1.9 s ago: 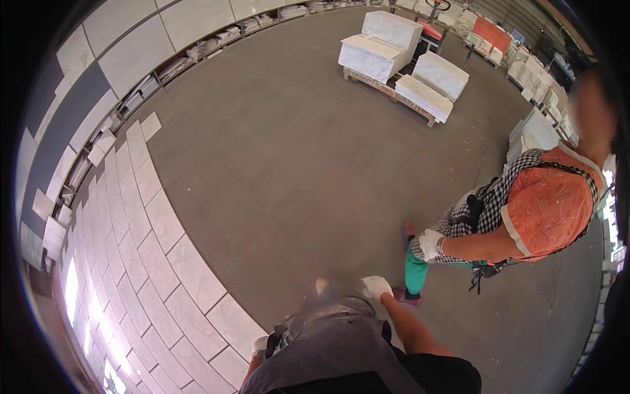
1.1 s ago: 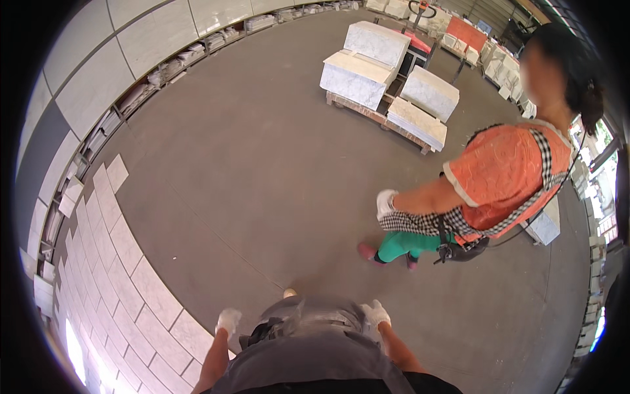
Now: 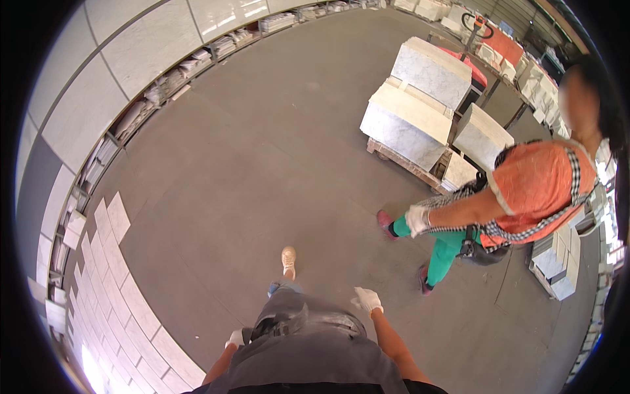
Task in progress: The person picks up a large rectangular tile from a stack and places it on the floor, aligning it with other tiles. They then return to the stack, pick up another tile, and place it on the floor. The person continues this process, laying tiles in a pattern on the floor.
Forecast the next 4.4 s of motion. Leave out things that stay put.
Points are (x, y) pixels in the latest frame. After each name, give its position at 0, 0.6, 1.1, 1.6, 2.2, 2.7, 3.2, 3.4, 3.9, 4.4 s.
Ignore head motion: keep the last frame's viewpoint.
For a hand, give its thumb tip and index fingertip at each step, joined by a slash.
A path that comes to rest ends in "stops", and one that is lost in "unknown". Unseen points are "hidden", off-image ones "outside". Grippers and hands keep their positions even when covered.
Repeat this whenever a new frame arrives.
left hand: (253, 341)/(251, 334) (263, 154)/(263, 158) (231, 184)/(229, 185) (289, 75)/(288, 75) (358, 35)/(357, 40) (397, 33)/(395, 37) (418, 43)/(415, 42) (412, 45)/(411, 47) (401, 44)/(399, 47) (401, 45)/(400, 48)
right hand: (354, 292)/(356, 291) (342, 240)/(341, 240) (362, 129)/(362, 134) (362, 139)/(362, 145) (381, 66)/(379, 74) (405, 39)/(406, 46) (415, 43)/(416, 47) (413, 44)/(412, 49) (419, 42)/(418, 47) (424, 39)/(421, 44)

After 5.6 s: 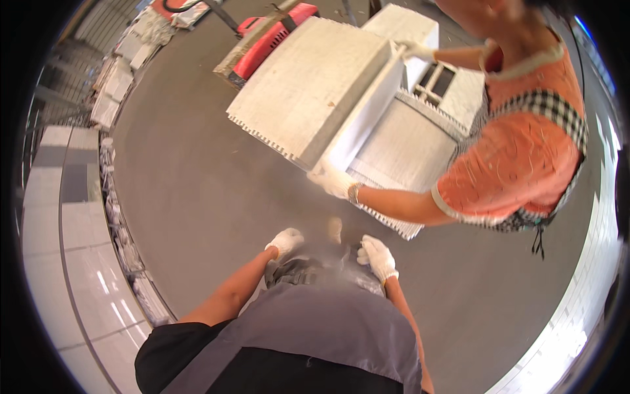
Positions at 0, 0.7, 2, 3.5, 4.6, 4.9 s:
left hand: (301, 239)/(299, 236) (318, 247)/(314, 244) (348, 261)/(342, 257) (343, 259)/(338, 256) (345, 257)/(342, 253) (350, 252)/(345, 247)
right hand: (365, 242)/(363, 240) (394, 244)/(392, 242) (433, 249)/(426, 247) (427, 245)/(421, 244) (434, 252)/(428, 254) (440, 254)/(433, 257)

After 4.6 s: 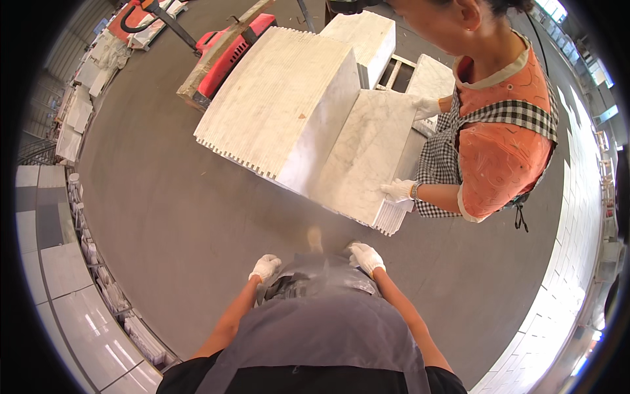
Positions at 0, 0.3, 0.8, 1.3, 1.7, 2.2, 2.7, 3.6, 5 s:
left hand: (279, 262)/(277, 259) (282, 256)/(279, 253) (289, 248)/(286, 244) (301, 248)/(296, 243) (306, 248)/(301, 244) (304, 244)/(299, 240) (306, 245)/(303, 246) (293, 212)/(295, 214) (329, 223)/(328, 229)
right hand: (353, 247)/(350, 250) (361, 249)/(356, 252) (372, 254)/(368, 255) (381, 257)/(378, 256) (386, 258)/(381, 259) (386, 259)/(379, 262) (383, 262)/(383, 263) (383, 257)/(379, 259) (381, 243)/(386, 245)

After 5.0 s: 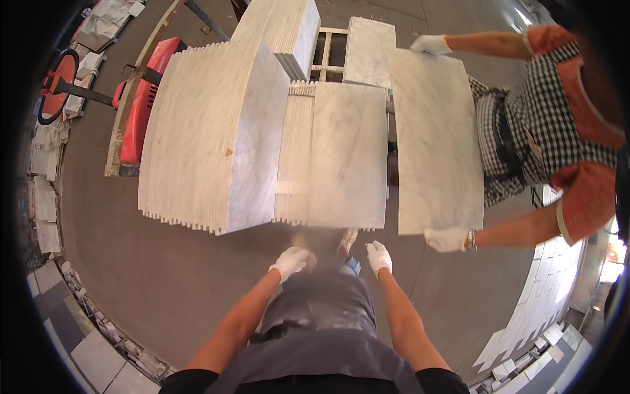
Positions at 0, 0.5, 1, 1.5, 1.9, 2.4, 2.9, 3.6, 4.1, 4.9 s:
left hand: (306, 251)/(308, 255) (318, 220)/(304, 213) (304, 216)/(293, 216) (276, 197)/(277, 199) (266, 187)/(261, 192) (262, 208)/(259, 208) (255, 240)/(257, 238) (387, 351)/(378, 345) (444, 323)/(434, 317) (536, 223)/(526, 221)
right hand: (369, 246)/(375, 244) (371, 219)/(386, 221) (362, 218)/(365, 227) (338, 227)/(335, 235) (323, 235)/(323, 242) (333, 246)/(324, 242) (327, 272)/(325, 264) (420, 370)/(415, 366) (443, 357)/(438, 356) (534, 270)/(530, 270)

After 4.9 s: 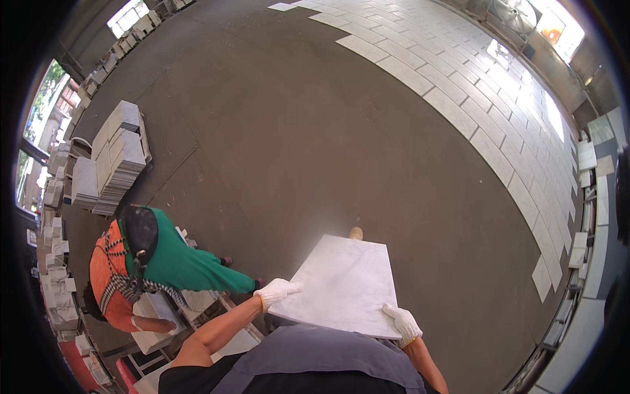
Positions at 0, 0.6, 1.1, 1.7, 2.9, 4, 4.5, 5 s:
left hand: (301, 286)/(296, 292) (295, 132)/(295, 146) (291, 56)/(290, 65) (285, 22)/(286, 27) outside outside outside/(328, 0) (337, 2)/(335, 4)
right hand: (386, 306)/(380, 311) (371, 136)/(367, 145) (344, 59)/(341, 63) (325, 18)/(323, 22) outside outside (314, 5)/(313, 6) (320, 8)/(320, 10)

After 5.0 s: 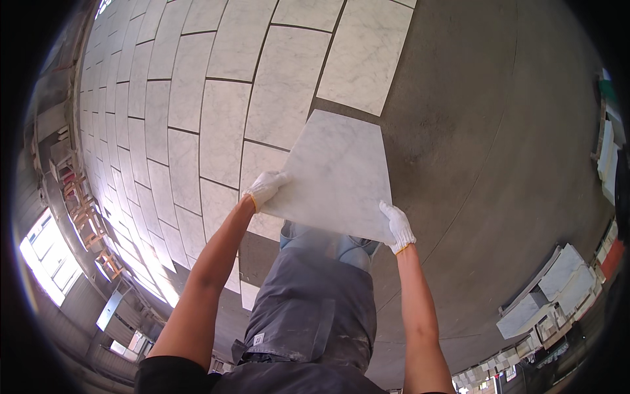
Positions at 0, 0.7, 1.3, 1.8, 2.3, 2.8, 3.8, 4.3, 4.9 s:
white marble tile: (335, 172) (335, 172) (335, 172) (335, 172) (335, 172) (335, 172) (335, 172) (335, 172) (323, 189)
left hand: (291, 175)/(294, 181) (291, 155)/(292, 165) (286, 156)/(289, 163) (285, 150)/(287, 159) (294, 171)/(314, 173) (345, 189)/(346, 187) (351, 190)/(349, 186) (343, 196)/(341, 192) (323, 233)/(322, 232)
right hand: (382, 202)/(375, 204) (381, 187)/(373, 188) (377, 186)/(369, 187) (381, 184)/(374, 185) (383, 174)/(379, 177) (380, 172)/(373, 176) (389, 172)/(385, 170) (378, 181)/(368, 188) (360, 242)/(366, 230)

